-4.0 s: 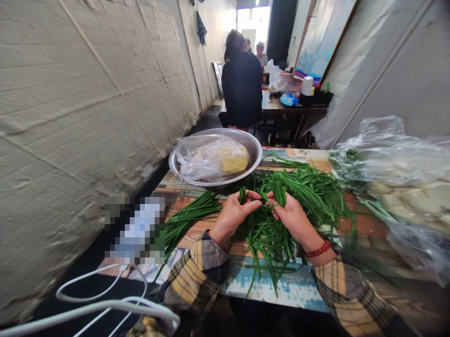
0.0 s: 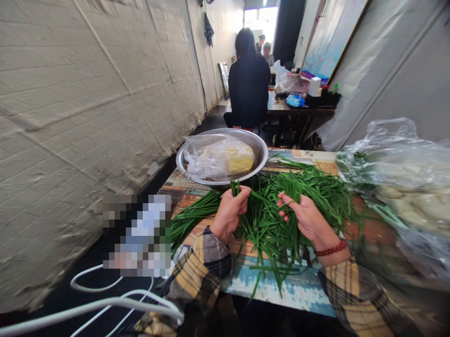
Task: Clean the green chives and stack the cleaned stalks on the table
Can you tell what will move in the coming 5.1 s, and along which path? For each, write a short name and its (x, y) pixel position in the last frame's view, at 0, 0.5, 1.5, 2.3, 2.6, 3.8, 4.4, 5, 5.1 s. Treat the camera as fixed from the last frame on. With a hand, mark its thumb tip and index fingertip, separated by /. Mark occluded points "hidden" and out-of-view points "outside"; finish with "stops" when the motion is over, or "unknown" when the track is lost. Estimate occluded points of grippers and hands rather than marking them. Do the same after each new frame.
bundle of aligned green chives: (238, 198) (234, 197) (247, 201) (245, 201) (246, 202) (248, 203) (237, 197) (250, 205) (249, 205)
loose handful of green chives: (293, 206) (304, 202) (287, 210) (288, 207) (282, 211) (283, 206) (295, 202) (282, 209) (280, 209)
left hand: (252, 189)/(246, 193) (247, 186)/(240, 194) (262, 195)/(257, 199) (262, 195)/(257, 197) (263, 196)/(258, 198) (264, 197)/(263, 199) (251, 187)/(246, 192) (268, 201)/(267, 197) (268, 200)/(268, 200)
right hand: (282, 196)/(280, 197) (292, 190)/(290, 191) (268, 208)/(274, 211) (271, 203)/(273, 207) (265, 210)/(268, 210) (271, 202)/(272, 204) (281, 198)/(277, 195) (266, 209)/(271, 214) (265, 210)/(269, 216)

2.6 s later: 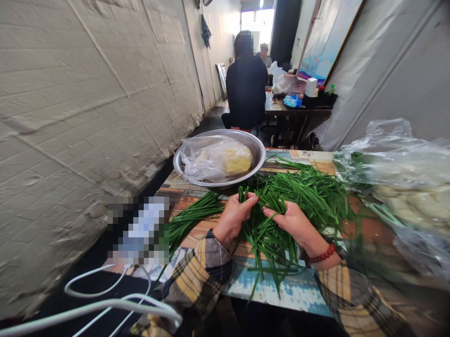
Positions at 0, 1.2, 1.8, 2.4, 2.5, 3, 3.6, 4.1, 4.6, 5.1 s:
bundle of aligned green chives: (244, 203) (245, 204) (234, 198) (248, 206) (246, 207) (230, 199) (231, 199) (228, 197) (246, 206) (247, 206)
loose handful of green chives: (280, 212) (280, 207) (293, 203) (279, 210) (278, 210) (300, 201) (285, 210) (296, 203) (284, 208) (300, 202)
left hand: (260, 197)/(255, 199) (261, 198)/(260, 200) (248, 188)/(243, 193) (265, 202)/(265, 198) (265, 201)/(265, 201) (244, 187)/(245, 190) (245, 187)/(246, 190) (242, 186)/(243, 189) (265, 201)/(257, 206) (259, 197)/(260, 200)
right hand: (263, 211)/(265, 211) (268, 203)/(269, 205) (278, 199)/(275, 196) (264, 210)/(269, 215) (262, 211)/(267, 217) (287, 192)/(283, 195) (270, 208)/(269, 211) (281, 197)/(286, 209) (273, 202)/(276, 212) (285, 196)/(286, 202)

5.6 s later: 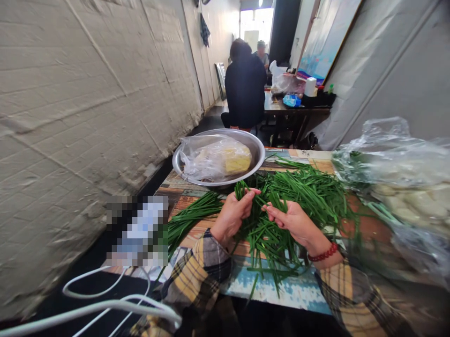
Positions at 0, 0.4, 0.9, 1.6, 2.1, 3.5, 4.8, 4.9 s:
loose handful of green chives: (280, 210) (283, 207) (277, 210) (281, 208) (295, 201) (289, 207) (274, 212) (275, 210)
left hand: (255, 192)/(259, 194) (247, 188)/(250, 194) (266, 201)/(261, 204) (258, 195)/(251, 200) (255, 193)/(253, 197) (253, 191)/(254, 200) (261, 197)/(259, 201) (258, 195)/(257, 200)
right hand: (266, 208)/(267, 213) (275, 200)/(273, 200) (266, 207)/(268, 206) (268, 208)/(268, 206) (282, 197)/(281, 191) (274, 202)/(272, 204) (266, 208)/(266, 213) (269, 205)/(264, 208)

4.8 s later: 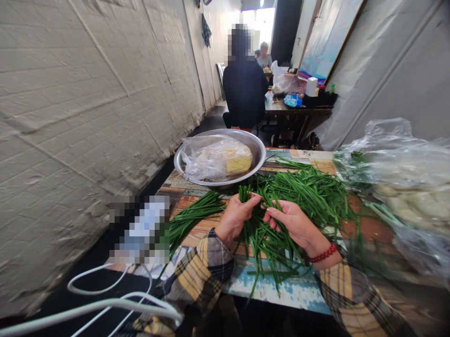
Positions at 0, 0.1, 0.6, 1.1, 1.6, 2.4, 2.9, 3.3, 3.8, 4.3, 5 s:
bundle of aligned green chives: (245, 202) (244, 202) (239, 200) (236, 198) (238, 197) (245, 203) (236, 198) (233, 197) (240, 197) (251, 204) (238, 198)
loose handful of green chives: (275, 212) (275, 209) (280, 208) (284, 204) (287, 201) (272, 214) (283, 209) (292, 206) (284, 206) (274, 211) (304, 200)
left hand: (262, 197)/(260, 201) (259, 194)/(257, 200) (250, 188)/(253, 193) (248, 187)/(249, 193) (245, 185)/(246, 192) (260, 196)/(258, 199) (249, 188)/(248, 193) (245, 186)/(243, 192) (249, 186)/(250, 192) (268, 201)/(264, 205) (251, 189)/(250, 193)
right hand: (267, 208)/(267, 213) (270, 205)/(265, 208) (269, 204)/(272, 212) (273, 202)/(274, 203) (277, 198)/(271, 196) (263, 214)/(268, 225) (274, 200)/(271, 206) (286, 193)/(279, 197) (277, 199)/(271, 201) (270, 211)/(263, 195) (297, 189)/(293, 187)

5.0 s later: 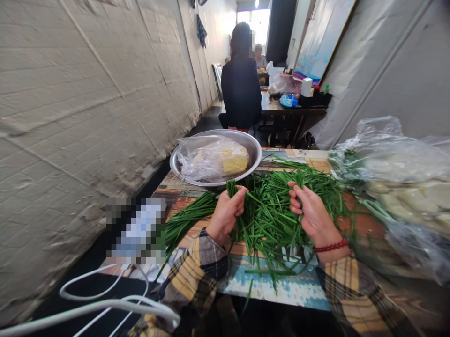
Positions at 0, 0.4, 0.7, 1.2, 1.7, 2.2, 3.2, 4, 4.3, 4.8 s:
loose handful of green chives: (300, 198) (279, 208) (277, 208) (273, 208) (273, 209) (274, 209) (277, 203) (270, 213) (274, 209) hidden
left hand: (247, 188)/(246, 193) (248, 188)/(247, 193) (251, 191)/(252, 191) (256, 194)/(256, 196) (256, 194)/(256, 198) (253, 192)/(254, 196) (249, 193)/(249, 197) (255, 195)/(251, 198) stops
right hand: (292, 188)/(289, 186) (267, 205)/(264, 209) (264, 208)/(267, 211) (261, 212)/(264, 213) (263, 207)/(270, 218) (264, 212)/(263, 213) (272, 200)/(268, 200) (269, 201)/(265, 207) (266, 206)/(265, 206) (277, 198)/(276, 200)

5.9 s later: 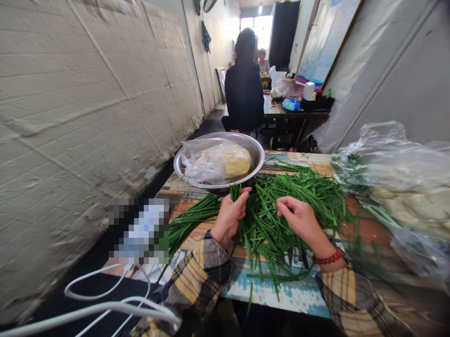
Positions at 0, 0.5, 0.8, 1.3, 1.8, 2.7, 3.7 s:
bundle of aligned green chives: (237, 201) (242, 203) (242, 203) (237, 201) (243, 203) (242, 202) (249, 206)
left hand: (251, 192)/(251, 192) (256, 197)/(257, 198) (256, 195)/(258, 197) (251, 192)/(250, 197) (257, 197)/(255, 200) (256, 196)/(249, 202) (265, 202)/(258, 206)
right hand: (278, 204)/(275, 209) (272, 208)/(271, 208) (269, 212)/(266, 213) (273, 212)/(275, 219) (271, 209)/(274, 216) (280, 200)/(277, 203) (264, 210)/(267, 215)

